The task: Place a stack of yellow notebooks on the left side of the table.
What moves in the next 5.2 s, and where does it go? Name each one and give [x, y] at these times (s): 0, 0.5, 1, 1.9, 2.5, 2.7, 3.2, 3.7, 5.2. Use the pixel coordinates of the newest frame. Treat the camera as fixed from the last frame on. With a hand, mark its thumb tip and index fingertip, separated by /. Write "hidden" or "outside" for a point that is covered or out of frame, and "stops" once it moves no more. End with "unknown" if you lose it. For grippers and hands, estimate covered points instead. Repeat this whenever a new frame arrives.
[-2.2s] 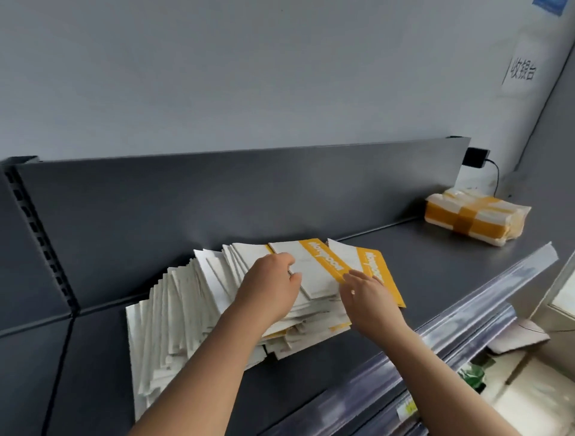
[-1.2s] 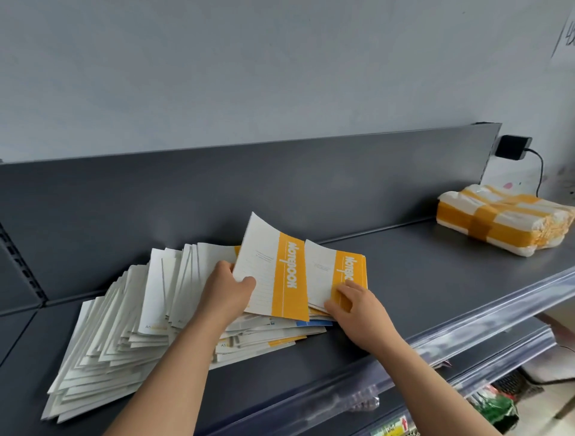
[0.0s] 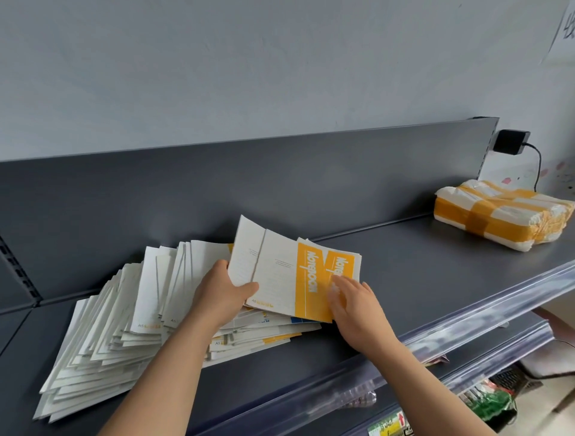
stack of yellow notebooks: [283, 274] [280, 274] [244, 254] outside outside outside outside outside hidden
left hand: [255, 283]/[241, 270] [250, 278]/[241, 268] [217, 266]/[209, 255] outside outside outside outside outside outside
right hand: [330, 287]/[324, 288] [331, 291]/[328, 305] [300, 270]/[305, 259] [11, 335]/[21, 309] outside outside outside outside outside

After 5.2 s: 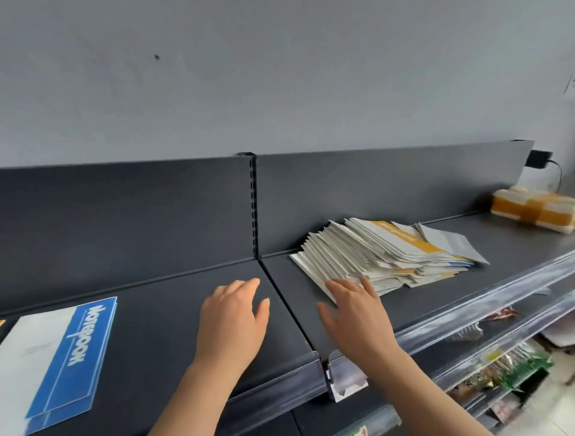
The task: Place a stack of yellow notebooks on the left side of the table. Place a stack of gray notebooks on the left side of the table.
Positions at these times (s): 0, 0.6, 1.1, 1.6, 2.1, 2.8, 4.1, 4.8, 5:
stack of gray notebooks: [452, 243] [452, 243] [452, 243] [452, 239] [446, 233] [391, 225] [182, 324] [185, 326] [174, 321]
left hand: [266, 294]/[258, 273] [360, 245]/[351, 228] [409, 227]/[398, 220] [437, 234]/[429, 239] [434, 231]/[430, 222] [388, 223]/[383, 212] [143, 346]/[129, 329] [144, 343]/[128, 327] [133, 340]/[118, 322]
right hand: [318, 296]/[322, 283] [392, 262]/[393, 249] [438, 239]/[435, 235] [461, 247]/[465, 259] [460, 244]/[458, 243] [419, 230]/[417, 221] [207, 324]/[212, 313] [210, 323]/[216, 313] [197, 321]/[203, 297]

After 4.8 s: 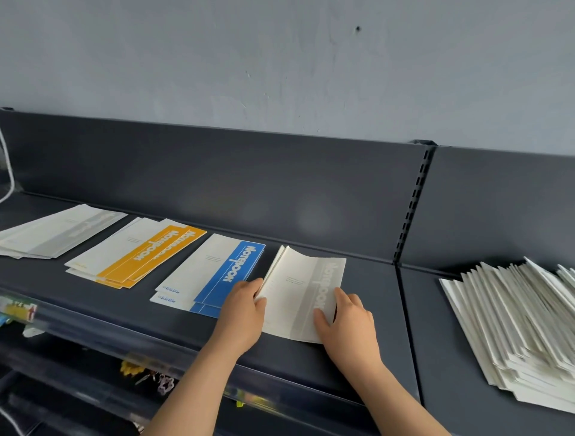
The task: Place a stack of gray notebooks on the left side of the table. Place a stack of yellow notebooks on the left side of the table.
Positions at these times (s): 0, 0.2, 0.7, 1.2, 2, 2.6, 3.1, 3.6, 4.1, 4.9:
stack of gray notebooks: [302, 294] [295, 286] [222, 258] [282, 277] [312, 298] [310, 284] stops
left hand: [265, 292]/[260, 273] [258, 286]/[254, 266] [176, 256]/[184, 241] [232, 265]/[242, 258] [275, 285]/[275, 267] [450, 303]/[453, 279] outside outside outside outside
right hand: [318, 305]/[328, 299] [308, 297]/[322, 279] [225, 265]/[242, 241] [286, 290]/[300, 271] [341, 304]/[347, 299] [532, 340]/[531, 335] outside outside outside outside

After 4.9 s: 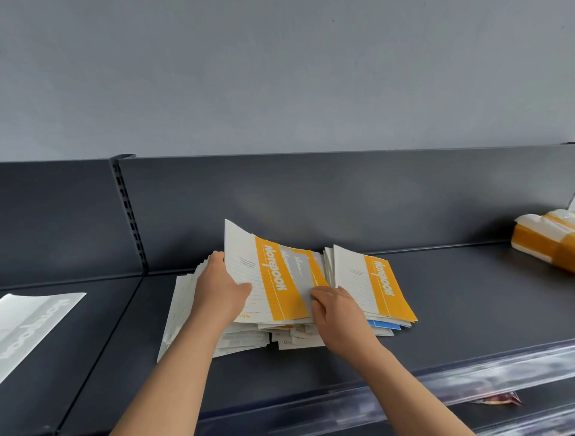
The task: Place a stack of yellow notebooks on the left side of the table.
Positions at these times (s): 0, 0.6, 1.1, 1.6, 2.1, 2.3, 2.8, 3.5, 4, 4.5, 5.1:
yellow notebook: [265, 277] [196, 269] [45, 313] [6, 339] outside outside outside outside outside stops
pair of gray notebooks: [298, 274] [242, 265] [87, 297] [41, 329] [28, 332] stops
left hand: [246, 280]/[234, 259] [171, 283]/[165, 264] outside outside outside outside outside outside outside outside [124, 337]/[146, 312]
right hand: [314, 294]/[309, 300] [240, 282]/[248, 264] [67, 323]/[76, 301] outside/[19, 355] outside/[5, 309] outside outside outside outside outside [203, 367]/[213, 371]

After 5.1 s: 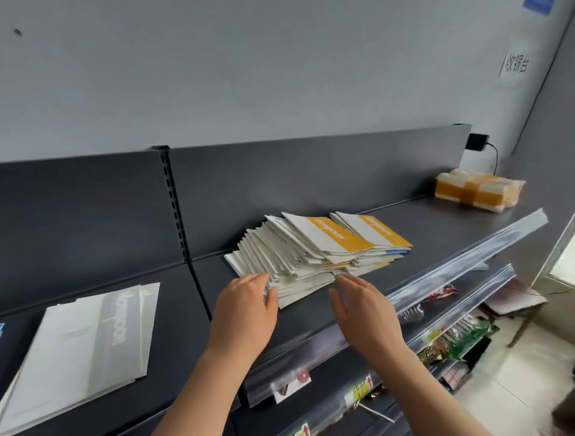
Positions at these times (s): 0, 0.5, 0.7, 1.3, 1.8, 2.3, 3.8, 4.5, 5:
stack of yellow notebooks: [328, 233] [328, 233] [328, 233] [314, 237] [307, 241] [303, 241] [9, 354] outside outside
left hand: [274, 279]/[269, 265] [312, 236]/[306, 232] [318, 231]/[311, 241] [304, 238]/[296, 234] [307, 245]/[299, 235] [306, 245]/[301, 238] outside outside outside
right hand: [332, 286]/[333, 291] [356, 246]/[357, 248] [355, 238]/[354, 245] [355, 245]/[346, 251] [353, 247]/[345, 244] [351, 247]/[340, 243] [16, 368]/[37, 338] outside outside

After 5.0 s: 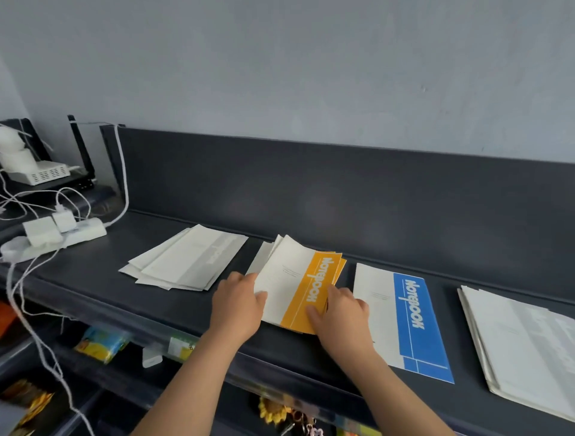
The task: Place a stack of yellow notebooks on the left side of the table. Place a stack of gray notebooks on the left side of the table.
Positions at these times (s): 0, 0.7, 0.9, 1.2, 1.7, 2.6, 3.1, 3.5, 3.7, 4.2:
stack of yellow notebooks: [298, 285] [283, 280] [283, 280] [283, 280] hidden hidden hidden hidden hidden hidden
left hand: [263, 286]/[255, 272] [360, 295]/[355, 274] [444, 317]/[433, 292] outside outside outside outside outside outside outside
right hand: [312, 298]/[320, 296] [406, 314]/[403, 309] [501, 346]/[495, 341] outside outside outside outside outside outside outside

